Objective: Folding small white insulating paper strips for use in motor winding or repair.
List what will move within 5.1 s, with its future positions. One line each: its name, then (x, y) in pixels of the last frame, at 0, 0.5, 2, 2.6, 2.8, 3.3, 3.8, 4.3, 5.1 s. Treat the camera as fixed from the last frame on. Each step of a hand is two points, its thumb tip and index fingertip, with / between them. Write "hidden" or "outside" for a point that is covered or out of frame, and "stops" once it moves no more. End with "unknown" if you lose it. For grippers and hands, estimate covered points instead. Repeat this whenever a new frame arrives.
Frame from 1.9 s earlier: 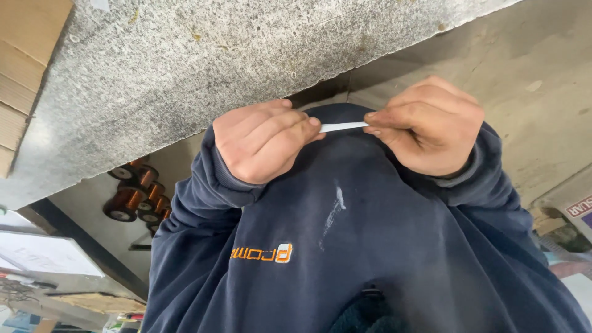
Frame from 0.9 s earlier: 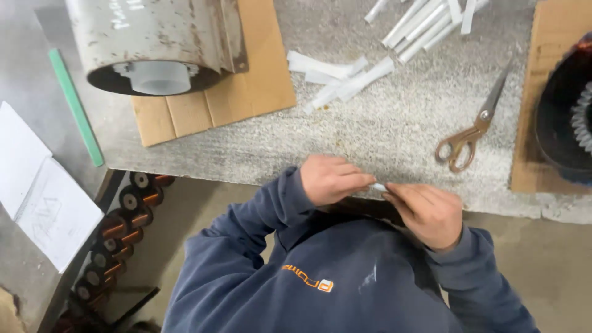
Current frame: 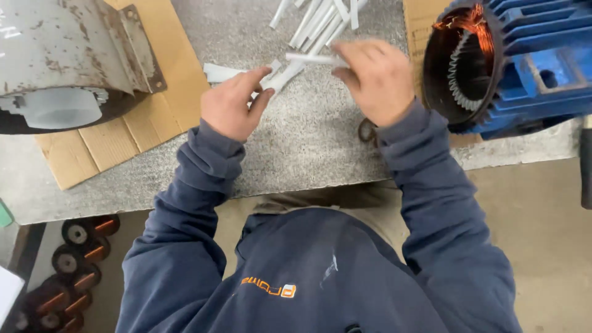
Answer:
white insulating paper strip: (316, 59) (307, 27) hidden hidden hidden hidden hidden hidden hidden
white insulating paper strip: (227, 74) (234, 75) (313, 147) (327, 144) (325, 143) (330, 144) (333, 142) (337, 142) (339, 135)
left hand: (273, 97)/(272, 75) (253, 101)/(257, 85) (322, 158)/(324, 149) (324, 160)/(320, 150) (325, 158)/(325, 146) (327, 159)/(329, 151) (327, 161)/(330, 152) (329, 163)/(328, 154) (319, 157)/(318, 151)
right hand: (335, 72)/(336, 46) (350, 170)/(351, 155) (332, 157)/(335, 151) (333, 158)/(336, 147) (336, 158)/(339, 148) (338, 160)/(342, 153) (338, 166)/(342, 155) (344, 166)/(351, 159) (348, 155)/(363, 138)

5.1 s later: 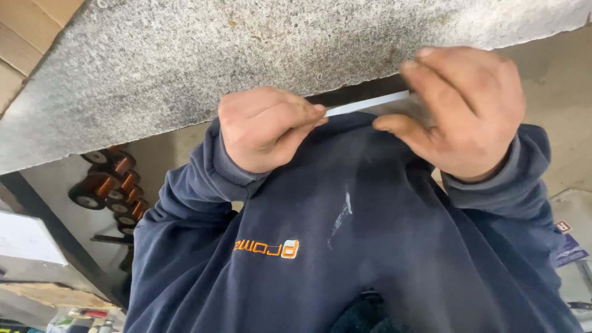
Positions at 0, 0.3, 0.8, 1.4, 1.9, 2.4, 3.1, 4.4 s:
white insulating paper strip: (356, 105) (333, 122) (327, 94) (365, 114) (364, 106) (363, 101) (357, 104) (368, 108)
left hand: (320, 117)/(315, 112) (318, 123)/(315, 118) (289, 106)/(282, 101) (348, 125)/(355, 61) (344, 110)/(343, 99) (357, 111)/(356, 92) (355, 112)/(349, 99) (340, 109)/(332, 104)
right hand: (373, 105)/(404, 67) (340, 116)/(346, 105) (406, 105)/(418, 97) (364, 125)/(361, 105) (376, 107)/(387, 88) (367, 106)/(377, 89) (360, 108)/(370, 96) (388, 111)/(415, 111)

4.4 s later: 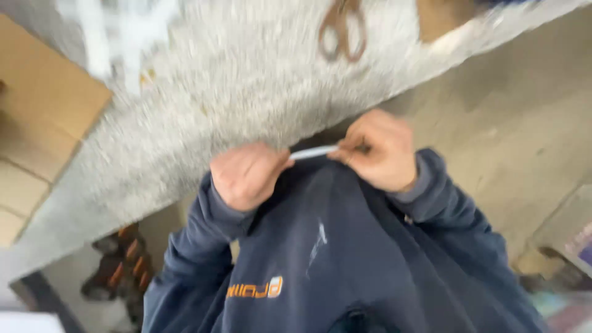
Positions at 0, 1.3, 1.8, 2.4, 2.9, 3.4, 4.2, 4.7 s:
white insulating paper strip: (313, 153) (307, 162) (306, 156) (311, 149) (323, 149) (323, 150) (328, 151) (304, 141)
left hand: (290, 159)/(280, 156) (296, 164)/(291, 160) (286, 164)/(284, 153) (280, 158)/(282, 147) (313, 155)/(313, 146) (315, 155)/(315, 147) (314, 157)/(320, 146) (279, 155)/(277, 143)
right hand: (333, 151)/(352, 147) (319, 164)/(321, 155) (318, 162)/(327, 148) (331, 151)/(331, 135) (329, 153)/(326, 141) (330, 154)/(328, 141) (331, 153)/(338, 143) (337, 132)/(341, 122)

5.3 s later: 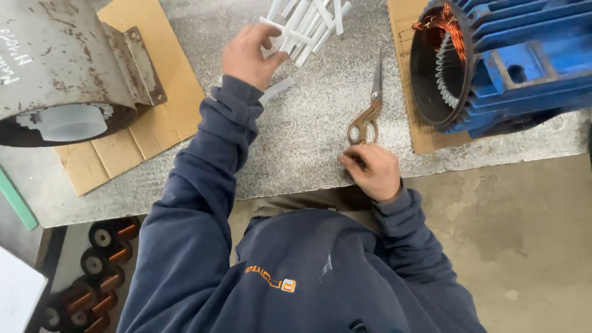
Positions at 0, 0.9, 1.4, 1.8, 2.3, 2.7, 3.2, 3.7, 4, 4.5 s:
white insulating paper strip: (280, 22) (289, 11) (289, 11) hidden hidden hidden hidden hidden hidden hidden
white insulating paper strip: hidden (249, 98) (322, 158) (313, 145) (311, 151) (314, 150) (316, 153) (317, 153) (319, 157) (324, 160)
left hand: (284, 53)/(276, 37) (238, 95)/(237, 89) (312, 169)/(322, 155) (305, 149)/(308, 138) (307, 155)/(310, 142) (310, 154)/(310, 144) (310, 155)/(311, 145) (313, 154)/(311, 143) (309, 156)/(307, 147) (306, 156)/(303, 148)
right hand: (342, 158)/(348, 153) (343, 157)/(349, 153) (330, 163)/(333, 148) (318, 152)/(322, 139) (318, 158)/(321, 146) (321, 153)/(322, 144) (325, 159)/(326, 149) (323, 158)/(326, 149) (331, 165)/(333, 155) (343, 169)/(347, 161)

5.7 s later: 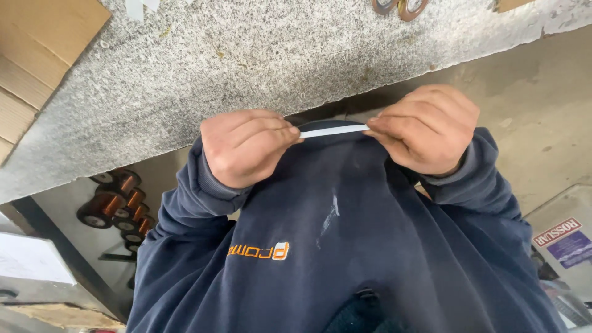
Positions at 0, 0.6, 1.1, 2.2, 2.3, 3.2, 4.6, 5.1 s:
white insulating paper strip: (334, 130) (379, 106) (351, 109) (350, 103) (350, 105) (356, 110) outside hidden
white insulating paper strip: (99, 76) (99, 76) (99, 76) (99, 76) (99, 76) (99, 76) (99, 76) outside
left hand: (297, 135)/(290, 132) (342, 135)/(339, 118) (339, 119)/(343, 102) (343, 109)/(343, 96) (343, 110)/(342, 99) (336, 116)/(327, 103) outside (197, 15)/outside
right hand: (367, 125)/(379, 121) (389, 111)/(382, 95) (356, 117)/(359, 98) (355, 103)/(359, 91) (354, 105)/(358, 94) (386, 113)/(389, 103) (395, 74)/(401, 67) (380, 91)/(386, 84)

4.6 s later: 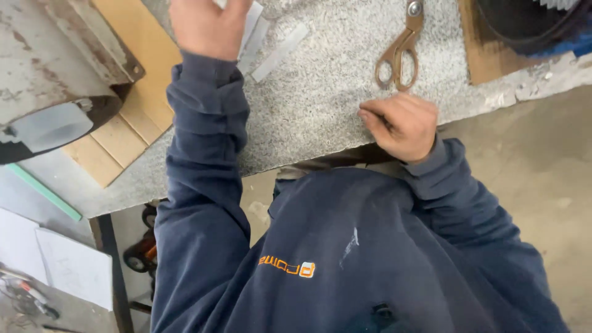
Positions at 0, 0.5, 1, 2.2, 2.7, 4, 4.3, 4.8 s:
white insulating paper strip: (251, 23) (213, 29) (214, 46) (333, 133) (336, 130) (330, 129) (331, 133) (333, 135)
left hand: outside (232, 71)/(217, 48) (215, 81)/(203, 63) (327, 137)/(321, 125) (327, 137)/(327, 127) (325, 135)/(325, 123) (324, 136)/(323, 126) (322, 138)/(322, 130)
right hand: (364, 110)/(367, 104) (354, 123)/(357, 117) (382, 115)/(384, 106) (336, 142)/(340, 124) (341, 133)/(343, 121) (337, 132)/(337, 123) stops

